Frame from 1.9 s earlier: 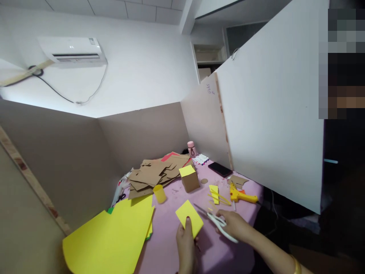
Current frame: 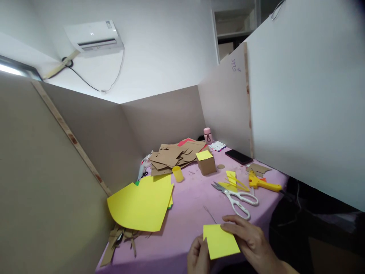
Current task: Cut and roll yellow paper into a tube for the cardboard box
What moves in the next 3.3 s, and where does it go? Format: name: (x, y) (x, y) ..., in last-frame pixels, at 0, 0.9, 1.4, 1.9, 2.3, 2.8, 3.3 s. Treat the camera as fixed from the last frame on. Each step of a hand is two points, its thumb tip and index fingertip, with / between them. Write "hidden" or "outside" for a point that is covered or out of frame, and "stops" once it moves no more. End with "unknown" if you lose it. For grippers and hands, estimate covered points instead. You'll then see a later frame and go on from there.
small yellow paper piece: (221, 241) (218, 244) (221, 248) (220, 245) (226, 249) (226, 259) (224, 259)
left hand: (208, 236)/(208, 250) (207, 238)/(212, 238) (211, 240)/(213, 235) (205, 237)/(211, 232) unknown
right hand: (234, 233)/(220, 230) (232, 239)/(224, 237) (225, 246)/(215, 245) (228, 236)/(223, 242) (226, 234)/(223, 236) (227, 246)/(223, 245) (229, 247)/(223, 249)

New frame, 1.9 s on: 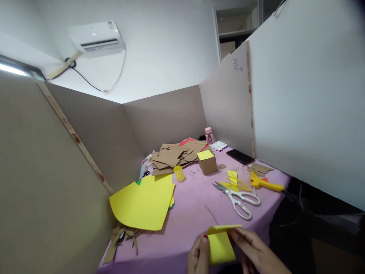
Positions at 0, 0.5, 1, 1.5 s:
small yellow paper piece: (221, 244) (227, 248) (227, 258) (226, 258)
right hand: (230, 235)/(224, 241) (227, 233)/(224, 235) (228, 245)/(224, 244) (231, 246)/(224, 248)

